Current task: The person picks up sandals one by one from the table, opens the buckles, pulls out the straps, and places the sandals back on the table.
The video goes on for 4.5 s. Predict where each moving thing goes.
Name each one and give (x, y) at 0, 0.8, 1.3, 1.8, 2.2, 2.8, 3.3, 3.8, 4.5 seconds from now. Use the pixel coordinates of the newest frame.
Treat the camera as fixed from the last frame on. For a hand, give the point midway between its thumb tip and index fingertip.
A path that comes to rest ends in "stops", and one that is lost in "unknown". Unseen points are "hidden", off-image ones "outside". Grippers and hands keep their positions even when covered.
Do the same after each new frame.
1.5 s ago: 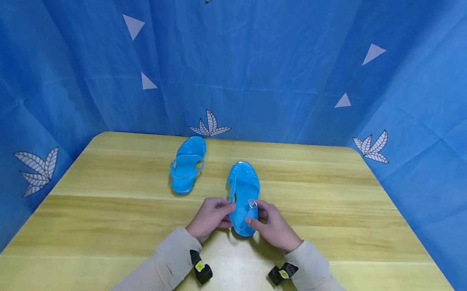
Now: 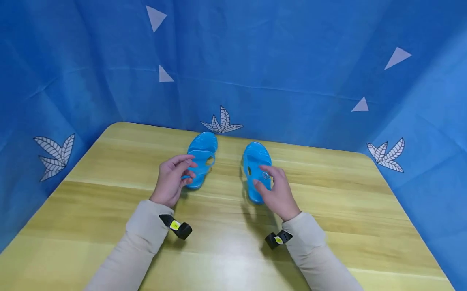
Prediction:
blue plastic sandal: (201, 160) (201, 160) (198, 160) (199, 161) (201, 167) (205, 191) (213, 212) (217, 218) (219, 218)
left hand: (195, 159) (186, 156) (188, 154) (188, 156) (190, 164) (197, 192) (207, 217) (213, 229) (216, 234)
right hand: (258, 173) (218, 161) (209, 155) (206, 154) (206, 161) (215, 181) (228, 205) (236, 214) (223, 220)

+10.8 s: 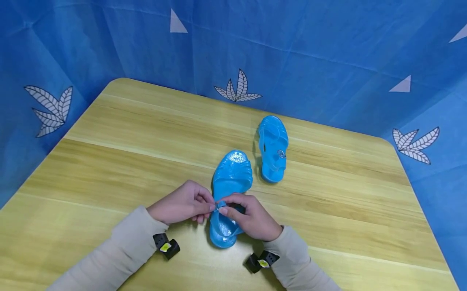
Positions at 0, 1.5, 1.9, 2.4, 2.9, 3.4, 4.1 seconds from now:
right hand: (220, 206) (220, 204) (222, 202) (227, 198) stops

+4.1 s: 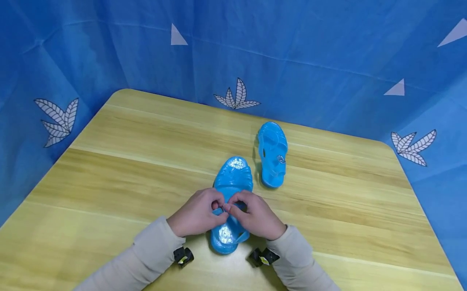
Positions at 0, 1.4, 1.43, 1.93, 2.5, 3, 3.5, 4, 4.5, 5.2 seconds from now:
left hand: (224, 213) (228, 215) (228, 215) (228, 216) (228, 215) (228, 215) (225, 218) (232, 219) (230, 214) (228, 213)
right hand: (228, 207) (234, 206) (234, 206) (236, 205) (239, 203) (242, 200) (259, 190) (250, 194) (245, 189) (251, 189)

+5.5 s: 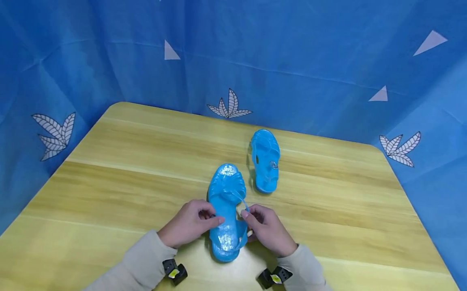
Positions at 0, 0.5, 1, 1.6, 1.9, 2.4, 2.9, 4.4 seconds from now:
blue plastic sandal: (226, 213) (226, 216) (236, 240) (267, 257) (284, 250) (301, 214) (302, 191) (297, 169)
left hand: (223, 221) (222, 220) (231, 246) (263, 267) (279, 252) (295, 208) (296, 189) (296, 176)
right hand: (242, 212) (241, 224) (248, 251) (279, 274) (296, 263) (313, 222) (313, 199) (306, 171)

